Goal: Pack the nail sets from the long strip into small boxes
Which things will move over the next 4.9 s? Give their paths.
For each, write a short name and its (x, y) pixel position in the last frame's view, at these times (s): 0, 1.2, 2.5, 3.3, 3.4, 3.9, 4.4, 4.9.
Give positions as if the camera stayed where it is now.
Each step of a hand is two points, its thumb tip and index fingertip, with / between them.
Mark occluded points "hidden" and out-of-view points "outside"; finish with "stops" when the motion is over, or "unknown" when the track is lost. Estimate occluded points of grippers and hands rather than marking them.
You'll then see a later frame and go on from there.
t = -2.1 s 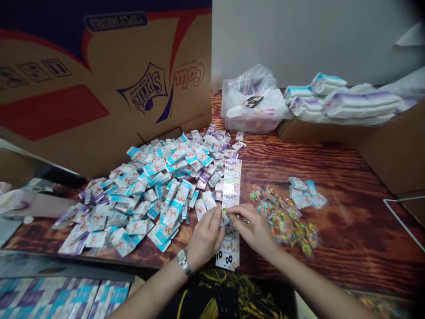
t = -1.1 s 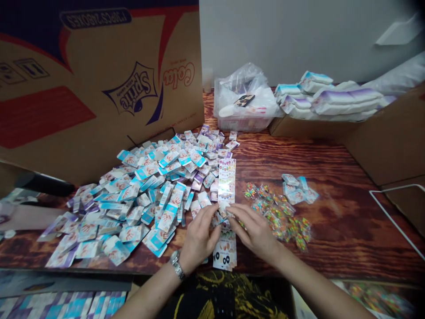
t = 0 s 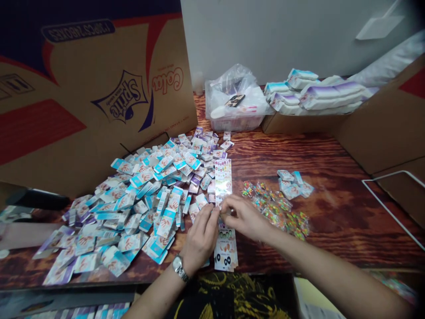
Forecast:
small blue and white box: (220, 214) (217, 213) (280, 177) stops
nail sticker sheet: (224, 189) (224, 189) (223, 207) (219, 217) (225, 220) (219, 219) (232, 202) (249, 183)
left hand: (214, 226)/(221, 210) (214, 221)/(214, 200) (221, 223)/(222, 215) (214, 209)/(220, 208) (219, 217)/(226, 215) (217, 216)/(224, 215) (221, 217)/(217, 210) (205, 213)/(206, 210)
right hand: (224, 215)/(224, 214) (224, 222)/(213, 207) (224, 207)/(218, 196) (231, 236)/(218, 233) (236, 210)/(226, 204) (226, 228)/(217, 225) (236, 200)/(233, 202) (251, 183)/(251, 184)

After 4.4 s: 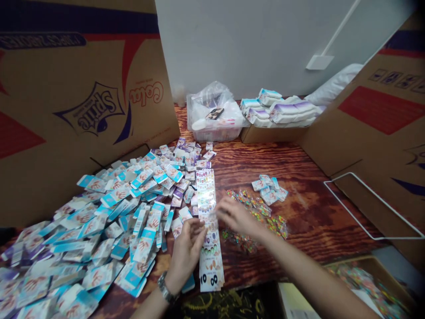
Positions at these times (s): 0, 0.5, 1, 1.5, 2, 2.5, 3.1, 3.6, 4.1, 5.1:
small blue and white box: (186, 214) (186, 214) (187, 212) (186, 213) (186, 219) (195, 227) (194, 227) (199, 223) (203, 221) (202, 222)
nail sticker sheet: (214, 215) (230, 193) (233, 189) (232, 188) (223, 195) (203, 217) (199, 219) hidden hidden hidden
small clear packet of colorful pieces: hidden (228, 201) (228, 201) (228, 201) (224, 202) hidden hidden (199, 220) (203, 217) hidden
left hand: (204, 231)/(200, 224) (188, 229)/(190, 225) (197, 226)/(194, 209) (190, 225)/(193, 209) (193, 228)/(191, 211) (198, 236)/(193, 213) (194, 236)/(195, 209) (194, 232)/(197, 208) (197, 232)/(201, 209) (198, 232)/(204, 215)
right hand: (219, 212)/(216, 213) (233, 192)/(233, 193) (236, 190)/(232, 190) (234, 187)/(231, 188) (224, 195)/(224, 196) (210, 212)/(207, 212) (208, 226)/(200, 232) (209, 219)/(202, 215) (210, 213)/(211, 210) (208, 223)/(203, 217)

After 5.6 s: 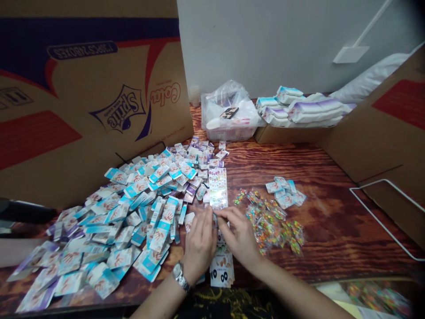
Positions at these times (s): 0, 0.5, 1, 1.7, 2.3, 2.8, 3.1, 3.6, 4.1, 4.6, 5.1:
small blue and white box: (214, 216) (241, 197) (260, 189) stops
small purple and white box: hidden (190, 223) (190, 223) (190, 223) (190, 223) (190, 223) (190, 223) (200, 222) (201, 232) (211, 224) (214, 221)
nail sticker sheet: hidden (219, 216) (219, 216) (221, 223) (218, 225) (237, 205) (235, 205) (222, 213) (210, 226) hidden hidden
small clear packet of colorful pieces: hidden hidden hidden hidden (242, 194) (242, 194) (239, 192) (234, 199) (226, 208) (215, 223) hidden
left hand: (212, 227)/(214, 207) (208, 236)/(204, 213) (212, 235)/(214, 224) (222, 230)/(226, 224) (213, 223)/(218, 219) (194, 246)/(195, 238) (199, 237)/(195, 222) (198, 235)/(197, 215) (199, 241)/(204, 216) (206, 234)/(210, 214) (208, 234)/(211, 213)
right hand: (221, 218)/(214, 212) (249, 193)/(245, 186) (216, 221)/(210, 203) (231, 214)/(221, 210) (217, 231)/(213, 217) (239, 204)/(238, 201) (238, 205)/(236, 202) (225, 214)/(223, 213) (219, 232)/(209, 231) (217, 220)/(219, 215) (222, 229)/(216, 226)

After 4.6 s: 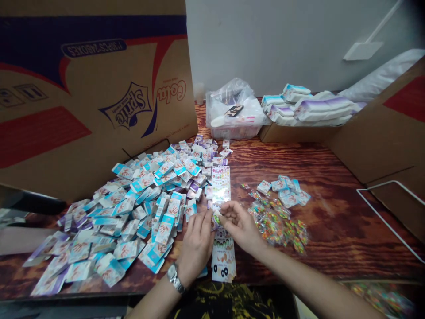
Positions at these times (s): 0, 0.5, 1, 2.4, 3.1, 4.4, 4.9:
small purple and white box: (215, 219) (219, 215) (219, 221) (255, 192) stops
nail sticker sheet: hidden hidden (222, 197) (222, 200) (215, 214) (246, 184) (242, 186)
left hand: (210, 229)/(213, 209) (211, 229)/(215, 208) (212, 230)/(217, 214) (224, 234)/(226, 223) (213, 217)/(224, 223) (213, 221)/(214, 214) (202, 196)/(202, 184)
right hand: (221, 216)/(222, 211) (226, 224)/(220, 221) (222, 223)/(217, 218) (219, 212)/(215, 198) (223, 234)/(224, 237) (247, 186)/(245, 188) (245, 186)/(245, 187)

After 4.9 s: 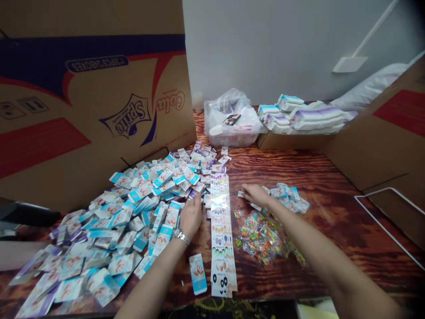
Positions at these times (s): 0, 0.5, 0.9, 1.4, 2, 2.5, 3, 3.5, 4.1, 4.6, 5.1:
small blue and white box: (198, 192) (202, 217) (233, 208) (243, 216) stops
small blue and white box: (190, 222) (190, 222) (190, 222) (190, 222) (190, 222) (189, 217) (194, 225) (210, 244) (212, 242) (211, 241) (214, 235)
nail sticker sheet: (241, 194) (221, 210) (260, 183) (237, 195) (223, 212) (218, 223) (219, 221) (215, 228) (215, 234) hidden hidden
left hand: (201, 205)/(201, 193) (198, 220)/(199, 210) (220, 210)/(219, 199) (210, 214)/(213, 195) (206, 206)/(201, 194) (202, 224)/(206, 212) (189, 227)/(192, 221) (204, 253)/(206, 227) (205, 253)/(211, 227) (206, 251)/(214, 227) (209, 246)/(215, 223)
right hand: (244, 194)/(244, 195) (227, 212)/(222, 212) (260, 189)/(262, 182) (242, 199)/(240, 196) (226, 215)/(225, 215) (221, 233)/(216, 229) (223, 224)/(219, 223) (222, 227)/(215, 222) (228, 241)/(217, 240) (225, 244)/(213, 246) (223, 235)/(220, 234)

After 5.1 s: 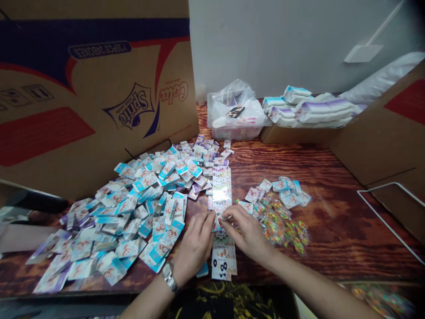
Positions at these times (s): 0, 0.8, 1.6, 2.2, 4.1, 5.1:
small blue and white box: (216, 222) (218, 216) (218, 219) (217, 217) (259, 192) (259, 192)
nail sticker sheet: hidden hidden hidden (223, 195) (225, 219) (240, 205)
right hand: (225, 223)/(223, 222) (221, 222)/(221, 210) (226, 222)/(220, 221) (219, 217)/(216, 214) (234, 208)/(224, 203) (244, 204)/(247, 209)

